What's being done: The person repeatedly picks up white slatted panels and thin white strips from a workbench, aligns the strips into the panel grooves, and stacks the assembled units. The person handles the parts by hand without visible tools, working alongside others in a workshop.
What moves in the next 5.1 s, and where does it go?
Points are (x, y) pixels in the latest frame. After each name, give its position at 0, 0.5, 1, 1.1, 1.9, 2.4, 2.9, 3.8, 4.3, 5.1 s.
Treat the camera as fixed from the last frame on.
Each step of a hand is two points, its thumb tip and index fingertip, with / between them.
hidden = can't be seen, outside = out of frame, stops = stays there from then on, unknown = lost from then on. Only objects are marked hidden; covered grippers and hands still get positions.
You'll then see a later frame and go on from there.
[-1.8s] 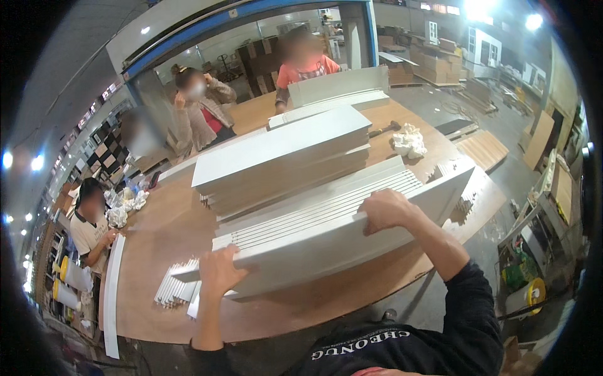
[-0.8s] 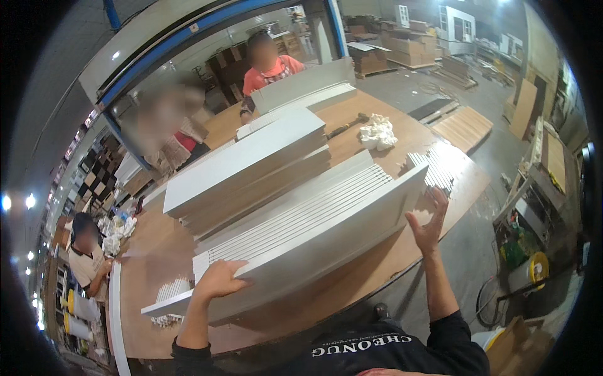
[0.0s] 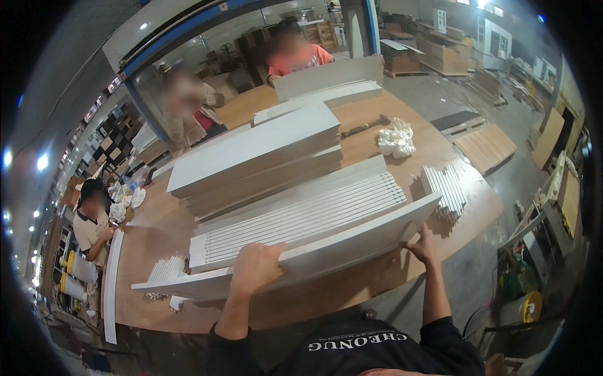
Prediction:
white framed door panel: (306, 263) (314, 255) (324, 244) (328, 235) (324, 251) (341, 221) (322, 245) (326, 225) (325, 225) (286, 235)
left hand: (284, 268)/(282, 254) (298, 261)/(286, 249) (294, 259)/(279, 239) (292, 261)/(271, 241) (327, 244)/(320, 236) (313, 238)/(292, 224) (344, 238)/(325, 226) (330, 206)/(312, 195) (338, 196)/(309, 187) (349, 190)/(320, 179)
right hand: (402, 245)/(416, 223) (400, 244)/(411, 215) (409, 240)/(416, 220) (413, 239)/(420, 218) (400, 248)/(409, 229) (412, 228)/(421, 214) (397, 254)/(404, 237) (395, 243)/(401, 237) (396, 241)/(402, 235) (401, 237)/(406, 231)

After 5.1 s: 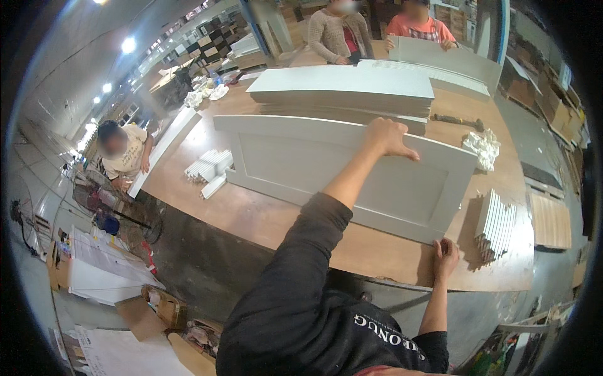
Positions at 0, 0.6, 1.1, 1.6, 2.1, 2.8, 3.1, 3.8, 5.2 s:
white framed door panel: (339, 174) (346, 173) (370, 181) (393, 177) (370, 200) (316, 245) (319, 246) (324, 251) (296, 198)
left hand: (416, 163)/(396, 139) (416, 166)/(398, 142) (405, 176)/(387, 151) (384, 174)/(367, 148) (411, 197)/(397, 175) (299, 285)/(310, 262) (281, 275)/(293, 254) (322, 227)/(319, 207) (331, 191)/(322, 161)
right hand: (438, 242)/(445, 240) (438, 244)/(445, 243) (431, 244)/(439, 239) (451, 227)/(460, 217) (417, 265)/(426, 254) (424, 310)/(418, 296) (400, 301)/(398, 295) (380, 311)/(373, 301) (416, 235)/(425, 224)

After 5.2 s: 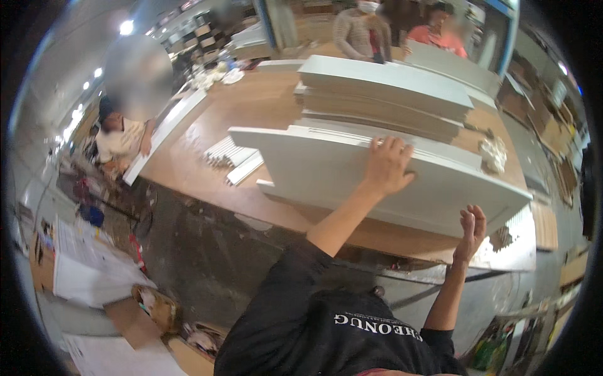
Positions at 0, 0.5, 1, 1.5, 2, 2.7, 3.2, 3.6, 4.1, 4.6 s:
white framed door panel: (377, 183) (369, 251) (372, 256) (416, 217) (481, 200) (491, 310) (478, 315) (466, 306) (447, 292) (439, 295)
left hand: (413, 177)/(409, 149) (265, 267)/(261, 261) (243, 257)/(225, 264) (280, 234)/(286, 225) (476, 202)/(470, 176) (525, 304)/(530, 293) (508, 308)/(513, 299) (503, 298)/(506, 289) (484, 294)/(473, 294) (521, 253)/(519, 246)
right hand: (473, 217)/(477, 208) (502, 288)/(500, 273) (484, 303)/(483, 286) (517, 307)/(519, 292) (517, 329)/(516, 318) (477, 328)/(473, 321) (484, 310)/(483, 307) (479, 303)/(473, 299) (475, 295)/(467, 291) (476, 302)/(466, 296)

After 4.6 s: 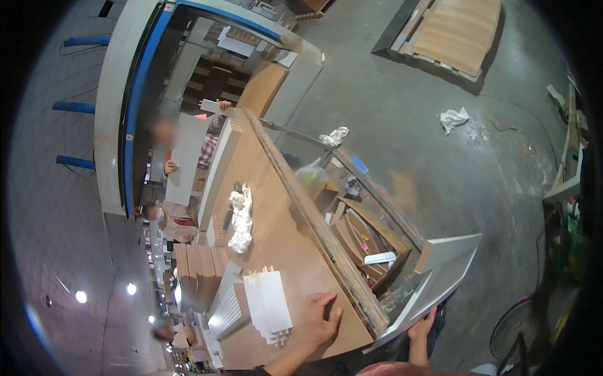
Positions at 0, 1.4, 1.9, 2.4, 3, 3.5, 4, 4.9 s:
left hand: (340, 313)/(335, 299) (273, 374)/(279, 370) outside outside (181, 286)/(181, 283) (162, 289)/(163, 281) (228, 174)/(218, 159) (221, 374)/(242, 366)
right hand: (436, 308)/(426, 302) (339, 343)/(344, 334) (218, 251)/(221, 239) (96, 213)/(99, 209) outside (227, 327)/(226, 317) (323, 316)/(323, 313) (324, 314)/(325, 310)

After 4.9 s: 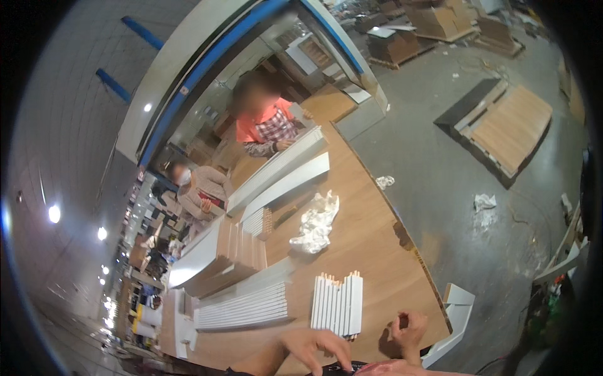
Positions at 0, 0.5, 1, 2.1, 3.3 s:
short white rail with dowels: hidden hidden (346, 285) (332, 291) (259, 299)
left hand: (320, 373)/(347, 361) outside outside (327, 307)/(333, 310) (260, 316)/(259, 307)
right hand: (397, 319)/(401, 315) (416, 298)/(418, 295) (404, 316)/(410, 310) (350, 335)/(370, 320) (300, 339)/(303, 323)

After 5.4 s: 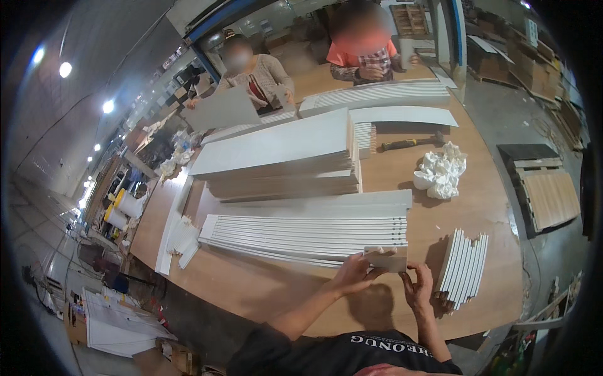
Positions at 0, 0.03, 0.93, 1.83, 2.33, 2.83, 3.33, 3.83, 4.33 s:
short white rail with dowels: (386, 259) (387, 262) (394, 274) (392, 283) (439, 268) (430, 270) (421, 275) (428, 270) (428, 273)
long white grooved strip: (297, 258) (295, 260) (290, 268) (270, 269) (277, 273) (285, 276) (279, 277) (278, 276) (285, 280)
thin flat white panel: (273, 143) (273, 143) (273, 143) (273, 143) (273, 143) (273, 143) (269, 151) (279, 229) (306, 259)
left hand: (381, 273)/(386, 256) (381, 274)/(386, 258) (390, 285)/(393, 270) (260, 268)/(258, 263) (278, 276)/(277, 266) (260, 224)/(257, 210) (237, 178)/(239, 168) (206, 234)/(207, 225) (247, 251)/(254, 243)
right hand: (404, 277)/(408, 266) (403, 279)/(408, 266) (399, 289)/(413, 267) (372, 285)/(408, 274) (416, 270)/(454, 265) (406, 271)/(440, 269) (399, 274)/(436, 272) (426, 263)/(463, 250) (423, 275)/(442, 254)

